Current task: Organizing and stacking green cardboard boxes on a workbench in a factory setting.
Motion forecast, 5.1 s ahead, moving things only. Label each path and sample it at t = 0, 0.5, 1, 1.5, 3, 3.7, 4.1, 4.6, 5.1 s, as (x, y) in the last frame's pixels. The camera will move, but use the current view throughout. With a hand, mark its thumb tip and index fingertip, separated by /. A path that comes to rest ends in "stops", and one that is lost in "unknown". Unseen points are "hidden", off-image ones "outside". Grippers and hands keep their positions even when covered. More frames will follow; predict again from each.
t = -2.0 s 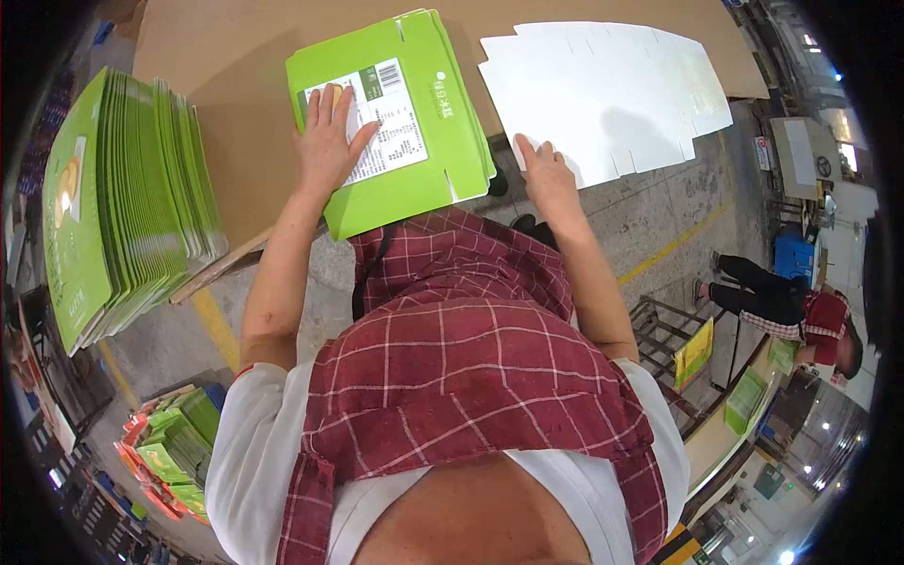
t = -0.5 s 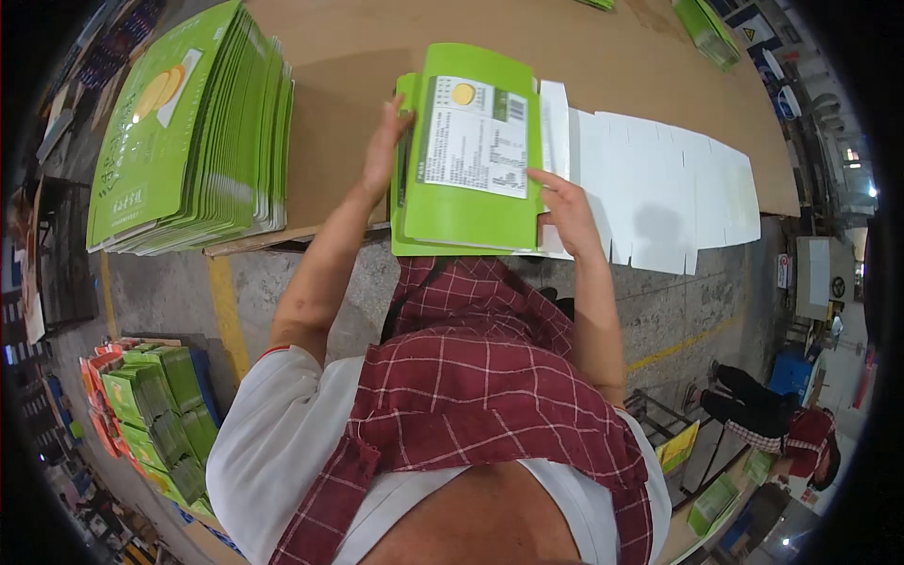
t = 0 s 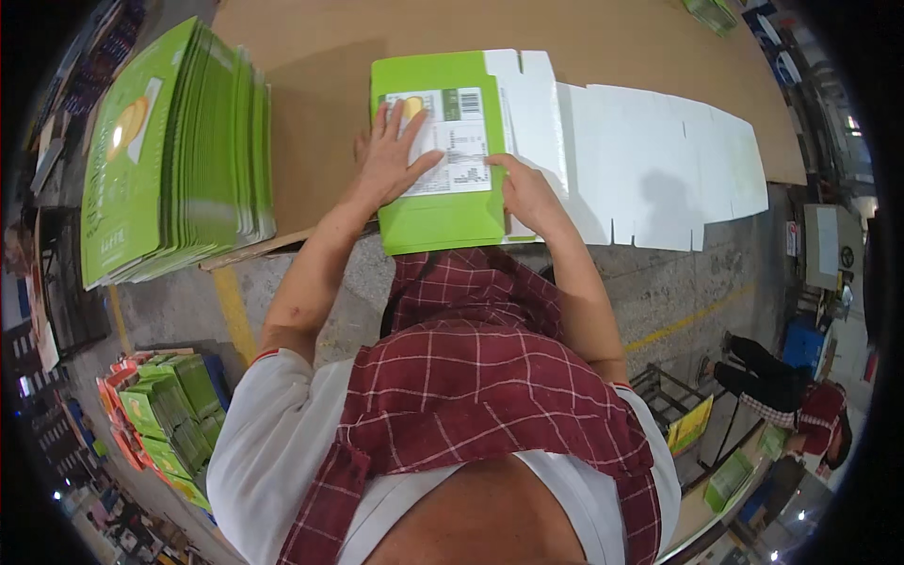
green and white carton blank: (661, 164) (661, 164) (661, 164) (666, 176) (460, 143) (474, 146) (466, 150) (493, 153) (493, 153)
green and white carton blank: hidden hidden hidden hidden (613, 224) (613, 224) (613, 224) (613, 224) (696, 234)
left hand: (436, 161)/(420, 115) (441, 166)/(419, 119) (433, 164)/(417, 117) (428, 158)/(414, 113) (445, 129)/(411, 93) (445, 130)/(411, 98) (443, 130)/(402, 96) (453, 123)/(418, 87) (447, 116)/(414, 84)
right hand: (502, 182)/(492, 160) (546, 105)/(531, 87) (541, 261)/(553, 238) (625, 237)/(613, 242) (519, 175)/(520, 141) (559, 101)/(552, 78) (498, 162)/(519, 123) (615, 205)/(643, 179) (617, 186)/(609, 163)

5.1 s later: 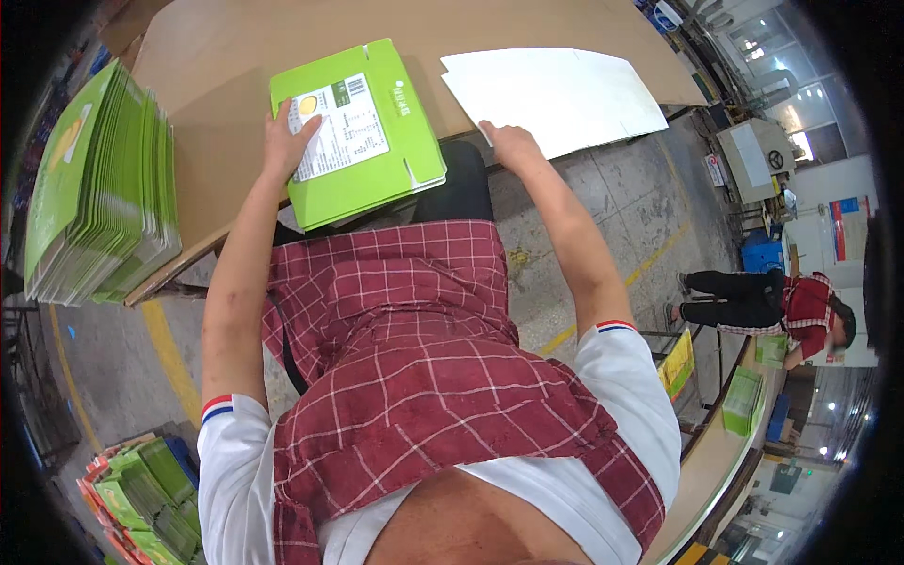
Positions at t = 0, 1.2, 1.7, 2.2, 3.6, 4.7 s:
green and white carton blank: (555, 99) (305, 45) (355, 128) (348, 132) (354, 147) hidden
green and white carton blank: hidden (534, 82) (534, 82) (534, 82) (542, 91) (339, 112)
right hand: (500, 141)/(486, 124) (456, 92)/(438, 55) (444, 142)/(436, 131) (389, 56)/(390, 49) (483, 160)/(487, 126) (476, 91)/(475, 85)

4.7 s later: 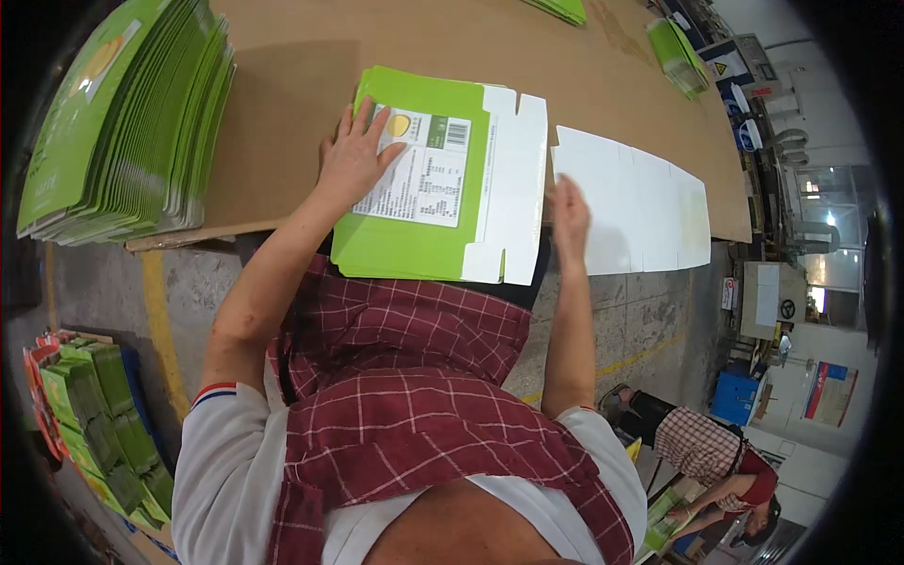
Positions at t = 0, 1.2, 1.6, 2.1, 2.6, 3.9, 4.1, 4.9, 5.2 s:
green and white carton blank: (636, 205) (636, 210) (542, 156) (451, 180) (438, 177) (426, 171) (426, 171) hidden hidden
green and white carton blank: hidden hidden (633, 203) (633, 203) (633, 203) (561, 167) (577, 178) (442, 180) (444, 176)
left hand: (400, 147)/(384, 109) (397, 146)/(380, 111) (405, 143)/(389, 109) (398, 132)/(371, 91) (400, 139)/(376, 101) (401, 134)/(395, 107) (406, 133)/(399, 107) (396, 137)/(383, 102) (392, 138)/(380, 103)
right hand: (565, 182)/(565, 171) (566, 249)/(563, 212) (583, 242)/(586, 207) (481, 243)/(471, 218) (510, 138)/(508, 119) (602, 255)/(607, 223) (616, 251)/(620, 231) (539, 246)/(530, 234) (557, 162)/(528, 143)

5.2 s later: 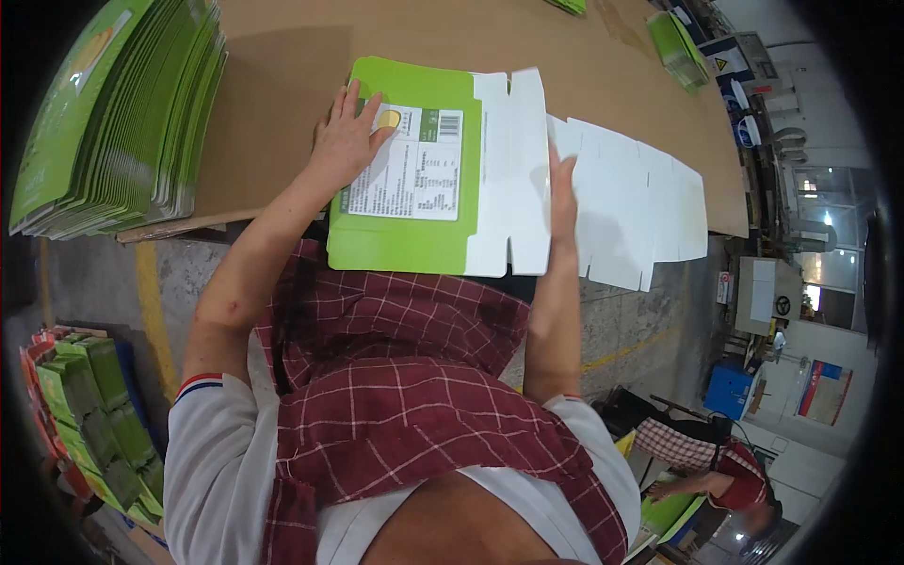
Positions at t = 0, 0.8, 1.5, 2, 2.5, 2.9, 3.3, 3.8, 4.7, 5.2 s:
green and white carton blank: (441, 169) (414, 165) (414, 165) (414, 165) hidden hidden hidden hidden hidden hidden
green and white carton blank: (631, 201) (631, 201) (631, 201) (571, 178) (433, 159) (396, 167) (402, 192) (426, 180) stops
green and white carton blank: hidden hidden hidden (626, 209) (626, 209) (626, 209) (626, 209) (626, 209) (634, 212) (510, 197)
left hand: (388, 130)/(375, 94) (377, 120)/(367, 89) (374, 114)/(364, 84) (381, 120)/(369, 89) (382, 113)/(359, 68) (363, 131)/(350, 90) (374, 141)/(361, 100) (384, 136)/(366, 98) (397, 135)/(378, 94) (400, 139)/(379, 98)
right hand: (556, 157)/(526, 137) (536, 272)/(519, 265) (543, 238)/(580, 218) (614, 236)/(606, 187) (446, 187)/(443, 169) (544, 199)/(526, 208) (432, 149)/(462, 119) (553, 238)/(588, 216) (578, 241)/(576, 214) (532, 270)/(536, 204)

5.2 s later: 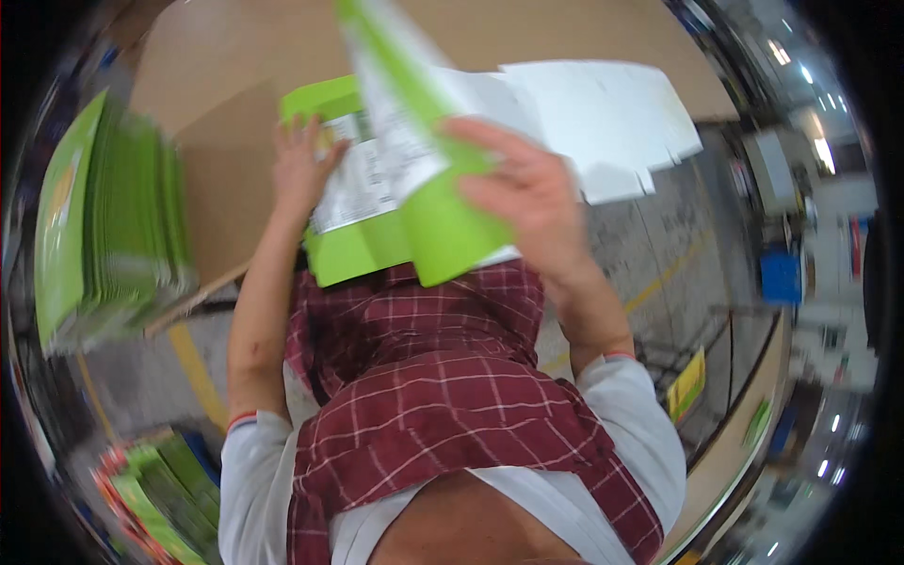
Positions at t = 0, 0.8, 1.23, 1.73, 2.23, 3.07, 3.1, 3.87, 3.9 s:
green and white carton blank: (431, 148) (394, 146) (412, 171) (385, 176) stops
green and white carton blank: (607, 124) (607, 124) (607, 124) (607, 124) (607, 124) (490, 128) (490, 128) (391, 170) (392, 170)
left hand: (344, 144)/(311, 116) (356, 120)/(313, 97) (371, 154)/(335, 126) (369, 147)/(335, 119) (370, 140)/(337, 114) (368, 130)/(336, 106) (368, 130)/(336, 106) (359, 129)/(335, 108) (359, 129)/(335, 108)
right hand: (479, 210)/(455, 143) (460, 199)/(454, 169) (519, 119)/(498, 119) (446, 191)/(453, 147) (518, 216)/(527, 178) (510, 165)/(525, 158) (512, 163)/(526, 157) (453, 198)/(441, 185) (453, 199)/(439, 187)

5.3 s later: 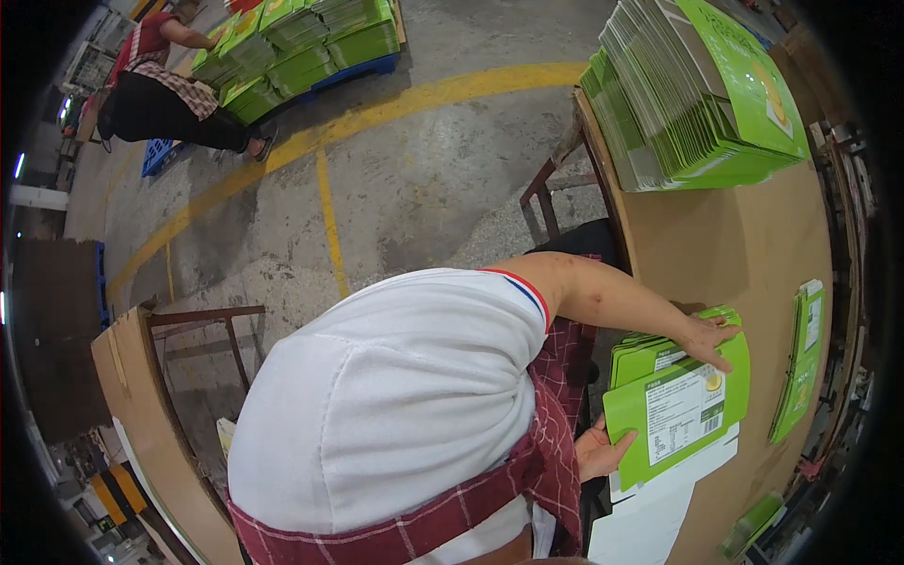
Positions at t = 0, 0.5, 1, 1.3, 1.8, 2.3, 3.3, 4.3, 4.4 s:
green and white carton blank: (678, 414) (668, 400) (667, 409) (665, 385) (670, 392) (670, 392) hidden hidden hidden
green and white carton blank: (638, 530) (638, 530) (638, 530) (638, 530) (638, 530) (655, 513) (699, 417) (684, 393) (689, 391)
left hand: (719, 369)/(731, 335) (696, 367)/(723, 338) (689, 376)/(711, 351) (687, 375)/(710, 351) (692, 376)/(714, 352) (693, 375)/(715, 351) (720, 352)/(746, 317) (681, 383)/(711, 349) (681, 383)/(711, 350)
right hand: (639, 430)/(643, 415) (578, 436)/(572, 414) (689, 478)/(699, 464) (659, 419)/(685, 429) (628, 510)/(633, 525) (614, 488)/(642, 485) (654, 424)/(669, 418) (674, 412)/(697, 422) (631, 420)/(663, 431)

